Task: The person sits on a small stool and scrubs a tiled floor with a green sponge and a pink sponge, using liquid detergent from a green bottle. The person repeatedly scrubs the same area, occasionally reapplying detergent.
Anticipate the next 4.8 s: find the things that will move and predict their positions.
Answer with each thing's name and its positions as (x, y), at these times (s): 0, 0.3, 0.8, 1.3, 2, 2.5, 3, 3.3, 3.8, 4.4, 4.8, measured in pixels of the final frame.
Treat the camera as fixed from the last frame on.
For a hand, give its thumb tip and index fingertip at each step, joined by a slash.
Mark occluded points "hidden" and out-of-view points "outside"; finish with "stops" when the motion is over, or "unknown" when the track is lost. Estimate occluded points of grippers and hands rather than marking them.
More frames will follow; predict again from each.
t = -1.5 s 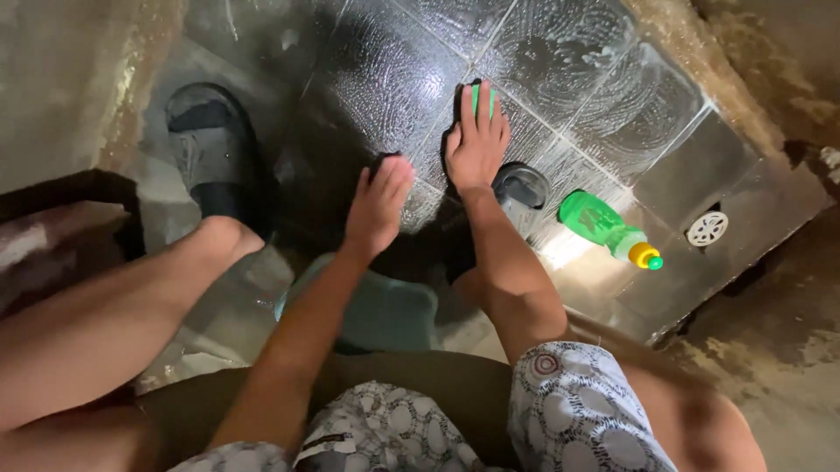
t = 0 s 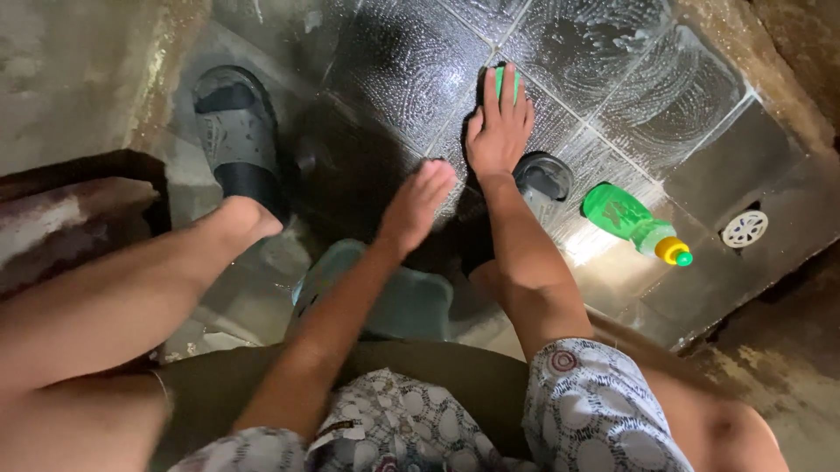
green sponge: (505, 87) (505, 84) (506, 82) (505, 82) (505, 84) (420, 147) (476, 57) (402, 161) (498, 25) (422, 115) (475, 42)
pink sponge: (438, 176) (384, 130) (432, 167) (312, 80) (313, 83) (319, 52) (313, 44) (312, 43) (327, 45) (323, 57) (330, 58)
left hand: (434, 189)/(454, 176) (379, 161)/(398, 133) (427, 187)/(450, 167) (321, 113)/(330, 74) (315, 112)/(329, 78) (337, 82)/(336, 44) (352, 90)/(335, 32) (351, 92)/(332, 32) (362, 98)/(346, 34) (362, 109)/(341, 43) (361, 105)/(349, 44)
right hand: (482, 108)/(491, 70) (482, 109)/(490, 70) (483, 104)/(493, 66) (482, 104)/(492, 67) (480, 107)/(493, 69) (398, 163)/(409, 128) (471, 100)/(472, 30) (384, 173)/(390, 142) (482, 47)/(492, 1) (409, 136)/(413, 95) (460, 80)/(472, 15)

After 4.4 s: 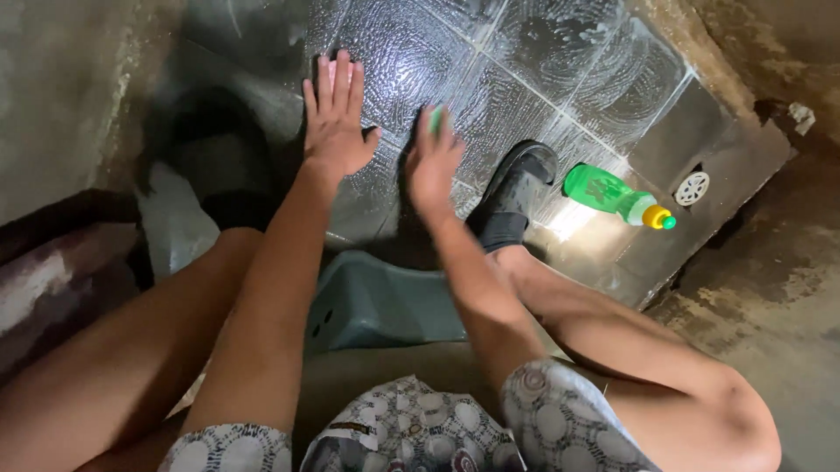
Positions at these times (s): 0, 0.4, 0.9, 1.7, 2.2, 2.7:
green sponge: (437, 125) (482, 52) (403, 136) outside outside (429, 74)
pink sponge: (339, 77) (345, 78) (341, 150) (340, 150) (343, 139) (336, 36)
left hand: (380, 125)/(357, 62) (379, 121)/(364, 63) (367, 181)/(360, 141) (369, 187)/(358, 138) (372, 170)/(364, 128) (378, 70)/(359, 19)
right hand: (423, 146)/(430, 107) (466, 87)/(483, 29) (404, 163)/(387, 131) outside/(367, 17) (377, 18)/outside (413, 86)/(420, 96)

